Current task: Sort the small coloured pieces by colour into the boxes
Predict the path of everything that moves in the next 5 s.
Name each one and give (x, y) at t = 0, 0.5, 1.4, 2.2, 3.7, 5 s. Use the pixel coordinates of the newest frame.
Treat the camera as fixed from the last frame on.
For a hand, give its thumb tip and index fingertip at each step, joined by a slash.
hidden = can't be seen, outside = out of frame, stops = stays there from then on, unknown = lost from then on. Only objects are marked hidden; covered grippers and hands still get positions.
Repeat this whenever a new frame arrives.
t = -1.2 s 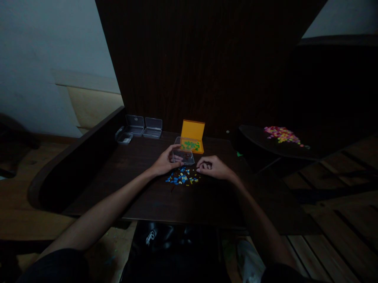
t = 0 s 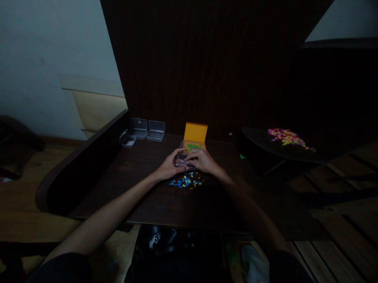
right hand: (187, 162)/(183, 162) (195, 160)/(190, 160) (188, 163)/(187, 164) (200, 170)/(199, 171) (192, 165)/(193, 164) (203, 179)/(202, 177)

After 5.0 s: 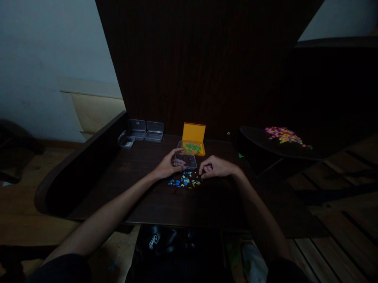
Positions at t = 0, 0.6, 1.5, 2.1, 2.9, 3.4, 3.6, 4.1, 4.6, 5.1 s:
right hand: (201, 178)/(200, 176) (201, 182)/(198, 180) (202, 182)/(199, 180) (201, 180)/(199, 178) (193, 166)/(194, 165) (184, 163)/(182, 163) (184, 164)/(181, 164) (188, 161)/(185, 161) (199, 181)/(196, 181) (198, 180)/(196, 180)

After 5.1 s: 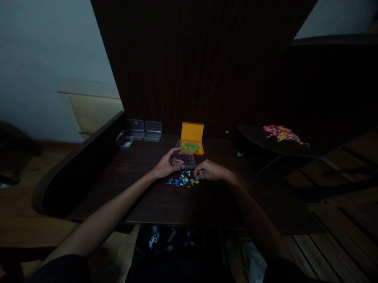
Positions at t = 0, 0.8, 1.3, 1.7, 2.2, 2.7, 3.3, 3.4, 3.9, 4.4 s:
right hand: (197, 179)/(195, 179) (196, 180)/(193, 180) (197, 181)/(194, 181) (193, 166)/(192, 167) (181, 159)/(181, 160) (185, 158)/(184, 158) (191, 175)/(186, 175) (190, 175)/(185, 174) stops

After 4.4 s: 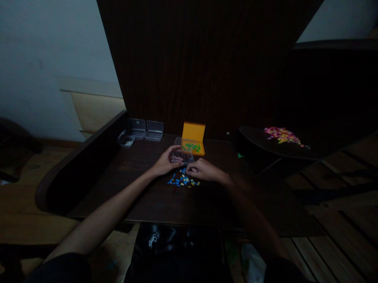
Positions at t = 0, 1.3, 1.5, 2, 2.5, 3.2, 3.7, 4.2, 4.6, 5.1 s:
right hand: (189, 173)/(187, 175) (187, 161)/(184, 161) (190, 174)/(188, 174) (192, 177)/(186, 177) (194, 176)/(187, 175) (191, 175)/(188, 175) (184, 161)/(180, 162) (182, 159)/(174, 160) (185, 160)/(176, 159) (190, 168)/(188, 168)

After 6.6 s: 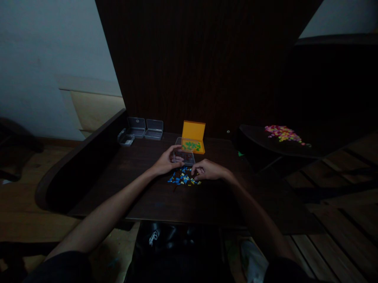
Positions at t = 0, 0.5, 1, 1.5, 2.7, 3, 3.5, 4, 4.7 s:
right hand: (195, 180)/(192, 177) (194, 178)/(193, 178) (193, 180)/(190, 179) (194, 178)/(191, 177) (190, 169)/(190, 168) (183, 161)/(181, 160) (183, 160)/(180, 157) (194, 178)/(193, 177) (195, 186)/(191, 184)

